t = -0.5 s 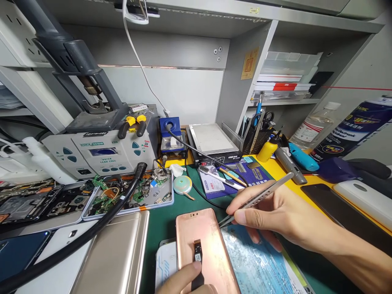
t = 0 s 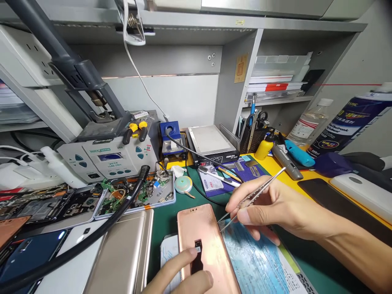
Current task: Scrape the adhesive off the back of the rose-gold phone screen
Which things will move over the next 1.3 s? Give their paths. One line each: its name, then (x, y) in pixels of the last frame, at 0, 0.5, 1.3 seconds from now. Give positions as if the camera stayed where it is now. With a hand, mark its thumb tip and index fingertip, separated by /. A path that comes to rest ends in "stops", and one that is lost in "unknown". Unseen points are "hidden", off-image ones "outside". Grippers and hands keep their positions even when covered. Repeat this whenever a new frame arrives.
metal tweezers: (252, 198) (278, 214) (308, 251)
rose-gold phone screen: hidden (216, 284) outside
right hand: (237, 219)/(228, 213) (263, 251)/(245, 230) outside/(273, 281)

